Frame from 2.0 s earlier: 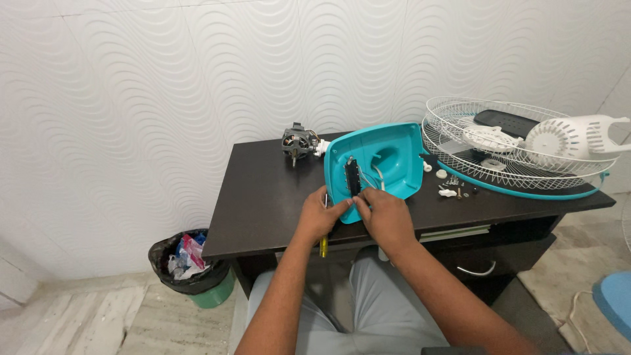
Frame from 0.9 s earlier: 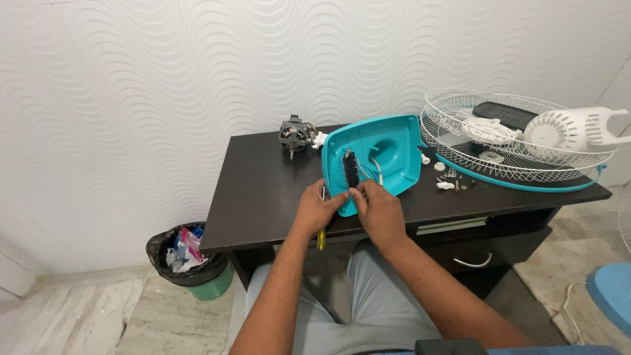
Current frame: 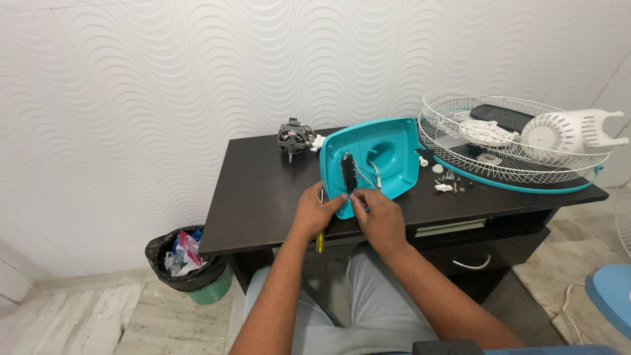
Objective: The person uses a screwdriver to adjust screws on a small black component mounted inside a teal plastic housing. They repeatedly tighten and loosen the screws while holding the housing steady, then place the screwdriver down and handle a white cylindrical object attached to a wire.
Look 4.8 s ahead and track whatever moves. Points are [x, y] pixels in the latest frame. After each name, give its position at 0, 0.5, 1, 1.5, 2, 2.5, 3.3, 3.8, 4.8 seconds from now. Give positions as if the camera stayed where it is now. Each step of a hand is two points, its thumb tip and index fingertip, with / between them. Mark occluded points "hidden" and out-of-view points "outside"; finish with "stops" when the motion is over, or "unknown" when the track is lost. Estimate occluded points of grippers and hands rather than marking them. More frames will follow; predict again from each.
yellow-handled screwdriver: [320, 239] [321, 240] [320, 239] [319, 239] [320, 239] [320, 238] [350, 222] [395, 211] [381, 218]
right hand: [351, 199]/[357, 194] [352, 200]/[355, 193] [351, 199]/[356, 193] [350, 198]/[356, 195] [335, 228]/[338, 222] [317, 250]/[327, 235] [358, 229]/[360, 221] [398, 213]/[403, 205] [379, 222]/[379, 211]

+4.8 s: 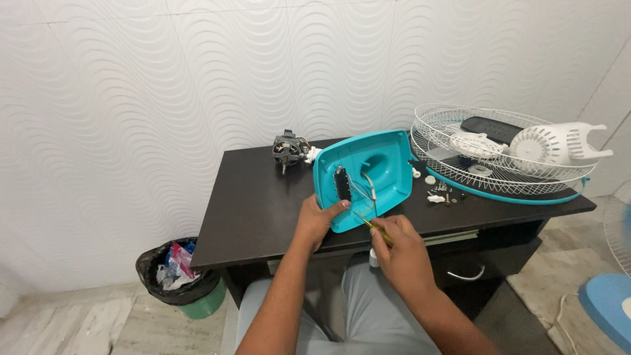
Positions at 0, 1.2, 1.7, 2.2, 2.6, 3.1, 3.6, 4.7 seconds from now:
left hand: [347, 204]/[343, 197] outside outside outside/[478, 348] [357, 205]/[342, 182] [344, 210]/[337, 198] stops
right hand: [373, 232]/[373, 221] [377, 232]/[374, 221] [376, 232]/[372, 221] [375, 231]/[370, 220] [373, 234]/[369, 221] [369, 231]/[365, 219] [367, 220]/[375, 213] [365, 234]/[375, 225]

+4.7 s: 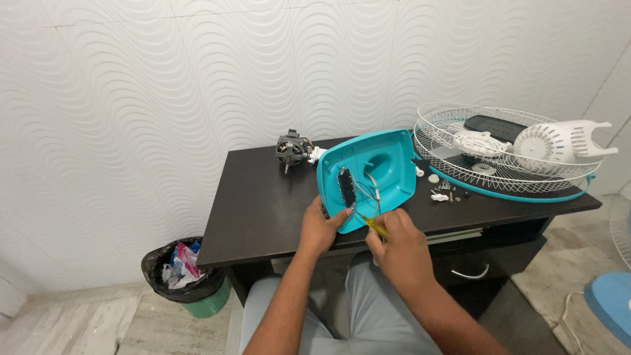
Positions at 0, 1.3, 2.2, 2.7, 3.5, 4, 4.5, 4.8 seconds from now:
right hand: [369, 232]/[379, 223] [376, 225]/[382, 221] [378, 233]/[383, 219] [375, 222]/[378, 228] [377, 222]/[381, 231] [369, 229]/[373, 227] [370, 228]/[372, 220] [374, 215]/[382, 220]

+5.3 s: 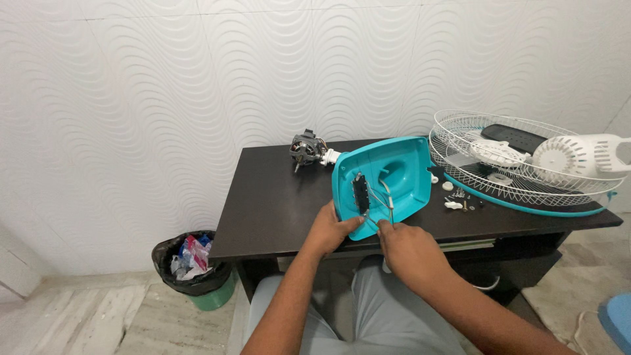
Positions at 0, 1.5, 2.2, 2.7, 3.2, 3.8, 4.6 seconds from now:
left hand: [362, 220]/[358, 204] [359, 220]/[355, 204] [359, 220]/[355, 204] [358, 220]/[354, 205] [349, 223]/[353, 203] stops

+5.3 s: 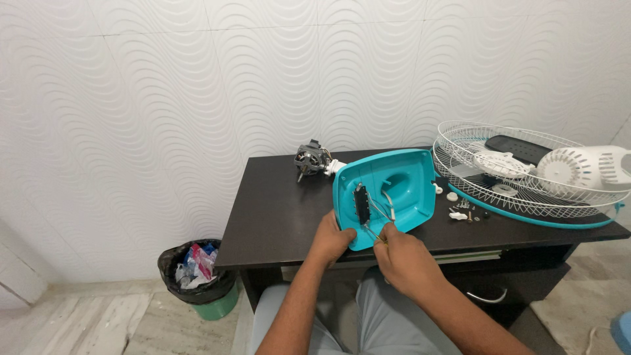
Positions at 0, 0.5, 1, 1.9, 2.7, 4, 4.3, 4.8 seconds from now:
yellow-handled screwdriver: [381, 240] [383, 241] [383, 243] [380, 237] [379, 235] [389, 203] [387, 201] [380, 196]
left hand: [354, 233]/[358, 214] [353, 232]/[358, 214] [354, 233]/[359, 213] [354, 233]/[360, 214] [354, 232]/[359, 210] [362, 193]/[358, 182] stops
right hand: [379, 243]/[386, 238] [385, 251]/[382, 224] [378, 248]/[382, 237] [378, 238]/[382, 241] [379, 236]/[384, 244] [382, 206]/[379, 192] stops

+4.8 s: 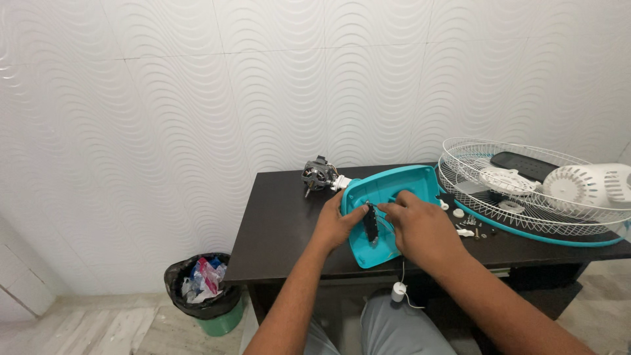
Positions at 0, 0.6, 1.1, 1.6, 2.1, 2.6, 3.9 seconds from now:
teal plastic fan base housing: [389, 212] [391, 213] [391, 213] [380, 212] [365, 211] stops
yellow-handled screwdriver: [385, 210] [381, 207] [386, 208] [437, 225] [438, 222] hidden hidden
left hand: [367, 209]/[362, 192] [370, 214]/[362, 190] [369, 213]/[360, 189] [354, 214]/[349, 201] [328, 212]/[329, 211] [323, 210]/[323, 210] [318, 212]/[323, 210]
right hand: [387, 218]/[379, 206] [392, 219]/[382, 205] [383, 209]/[381, 205] [423, 220]/[432, 217] [432, 229]/[429, 229] [424, 245]/[422, 228] [414, 253]/[418, 223]

